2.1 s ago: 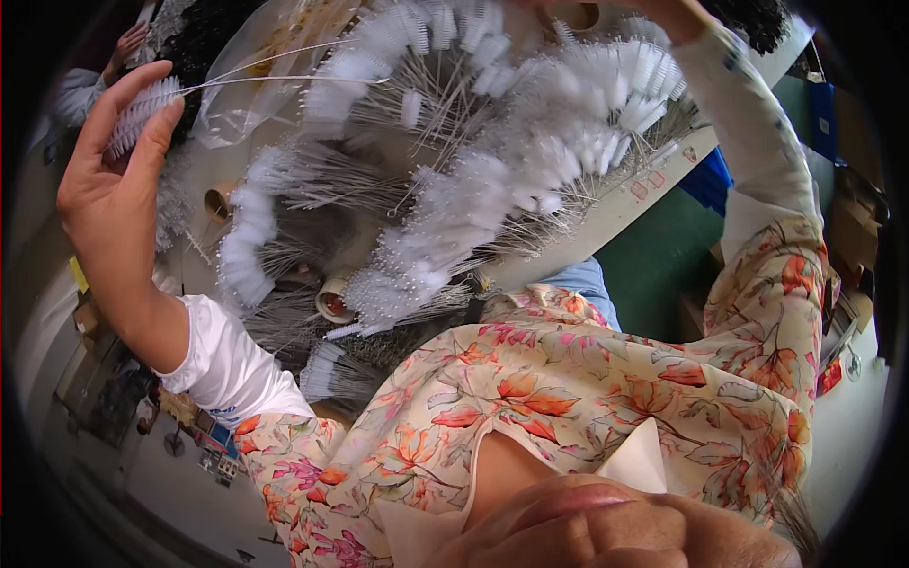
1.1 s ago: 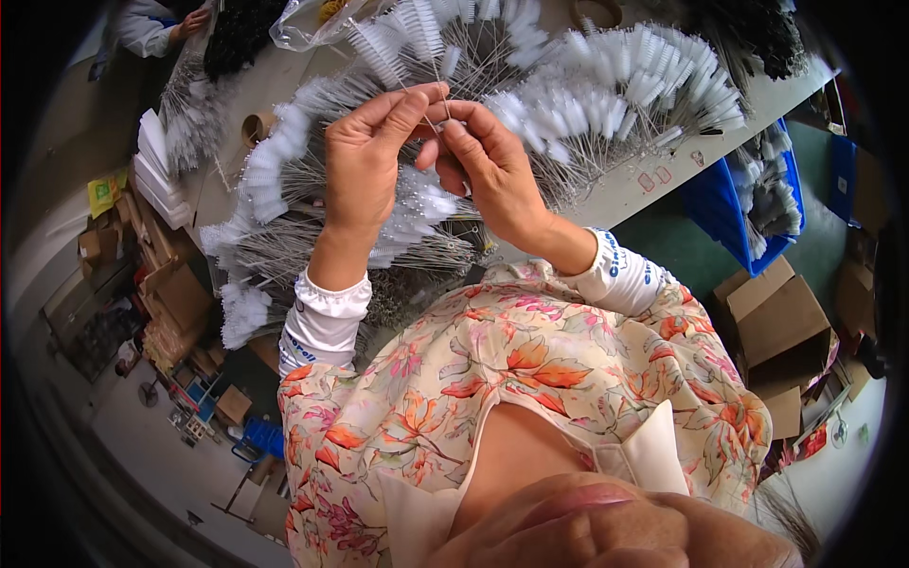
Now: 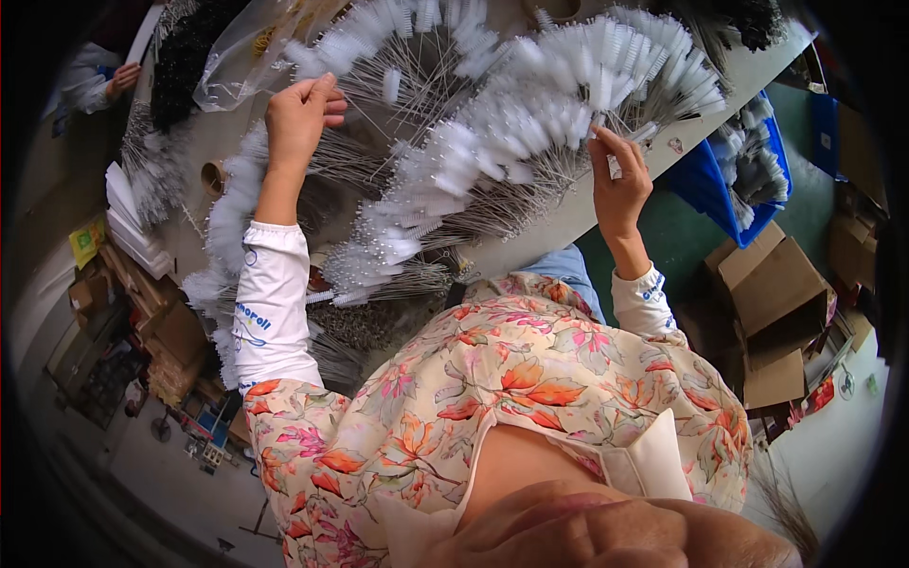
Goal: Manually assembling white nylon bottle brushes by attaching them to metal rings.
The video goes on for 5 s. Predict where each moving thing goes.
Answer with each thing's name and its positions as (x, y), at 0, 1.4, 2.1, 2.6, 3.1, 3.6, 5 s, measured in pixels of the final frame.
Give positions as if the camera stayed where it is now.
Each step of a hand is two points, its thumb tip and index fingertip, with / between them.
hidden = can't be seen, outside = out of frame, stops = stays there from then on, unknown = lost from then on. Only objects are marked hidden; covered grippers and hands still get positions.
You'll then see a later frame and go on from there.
white nylon bottle brush: (601, 94) (532, 81) (576, 95) (578, 98) outside outside (602, 22)
bunch of white bottle brushes: (391, 35) (391, 35) (391, 37) (361, 26) (336, 41) (355, 49) (380, 67)
white nylon bottle brush: hidden hidden hidden hidden outside outside (533, 26)
left hand: (328, 73)/(336, 77) (446, 51)/(446, 45) (470, 101)/(446, 90) (361, 62)/(381, 61) (348, 87)/(365, 83) (376, 116)/(405, 117) (384, 126)/(403, 123)
right hand: (594, 144)/(599, 130) (521, 154)/(492, 155) (570, 151)/(549, 145) (578, 151)/(556, 144) (547, 42)/(521, 21) (460, 37)/(443, 33) (535, 90)/(528, 90)

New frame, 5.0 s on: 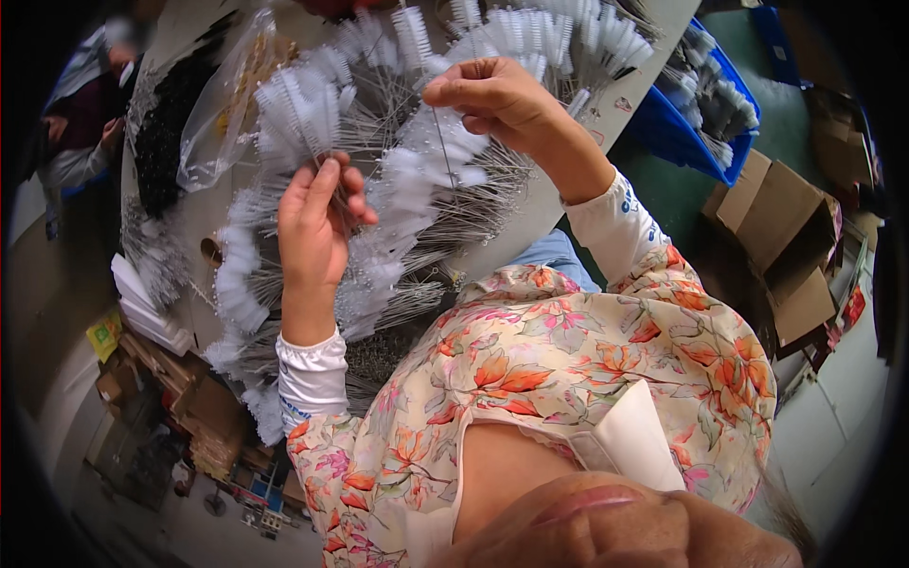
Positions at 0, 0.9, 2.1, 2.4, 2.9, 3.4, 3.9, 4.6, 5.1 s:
white nylon bottle brush: (466, 17) (396, 47) (416, 0) outside (399, 45) (438, 83) (535, 107) hidden hidden
bunch of white bottle brushes: (305, 121) (305, 109) (303, 90) (275, 123) stops
white nylon bottle brush: (413, 45) (357, 81) (288, 18) (312, 27) (331, 56) (406, 79) (520, 110) hidden hidden
left hand: (327, 165)/(342, 158) (337, 144)/(356, 142) (322, 107)/(329, 102) (301, 96)/(323, 78) (383, 102)/(383, 118) (428, 137)/(428, 133) (407, 266)/(405, 245) (320, 228)/(330, 214) (395, 94)/(395, 99)
right hand: (432, 96)/(431, 98) (369, 136)/(361, 134) (392, 5)/(405, 4) (407, 87)/(393, 97) (396, 134)/(382, 151) (436, 153)/(433, 153) (528, 139)/(535, 125) (585, 139)/(591, 125) (603, 163)/(604, 164)

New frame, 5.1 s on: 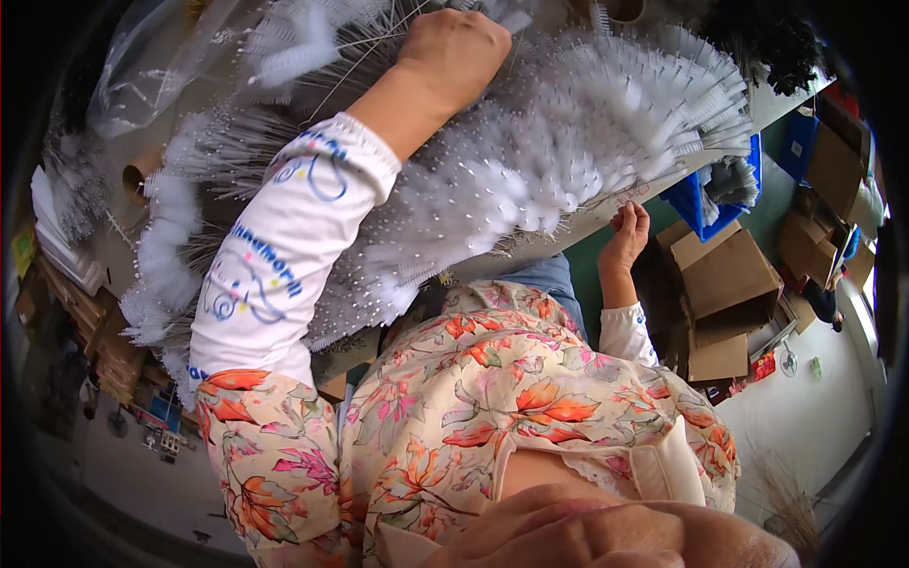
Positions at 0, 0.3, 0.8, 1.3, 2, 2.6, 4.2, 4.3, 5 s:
white nylon bottle brush: hidden (459, 92) (466, 94) (385, 135) (374, 71) (523, 57) (383, 173) (383, 173) hidden
left hand: (475, 42)/(468, 47) (415, 24)/(402, 27) (417, 145)/(396, 143) (293, 170)/(291, 167) (325, 256)/(346, 271) (526, 27)/(509, 22) (216, 320)/(236, 271) (222, 348)/(237, 304) (414, 353)/(419, 353)
right hand: (629, 203)/(629, 203) (630, 202)/(623, 199) (635, 202)/(627, 193) (637, 202)/(632, 187) (659, 210)/(665, 200) (652, 206)/(658, 198) (638, 228)/(629, 223) (633, 233)/(621, 229) (516, 295)/(512, 291)

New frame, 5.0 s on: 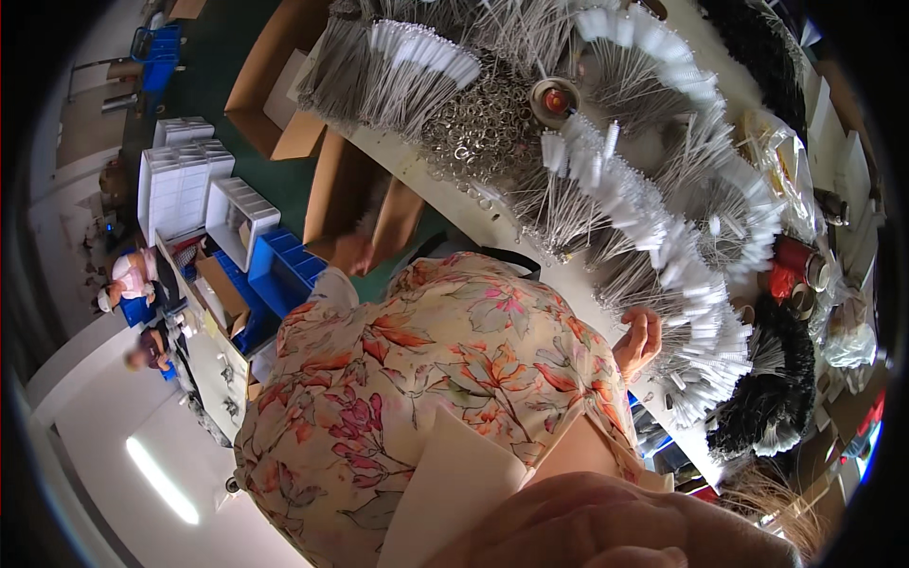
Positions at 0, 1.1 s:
left hand: (381, 229)/(382, 234) (516, 207)/(517, 214)
right hand: (646, 323)/(634, 319) (580, 336)/(580, 329)

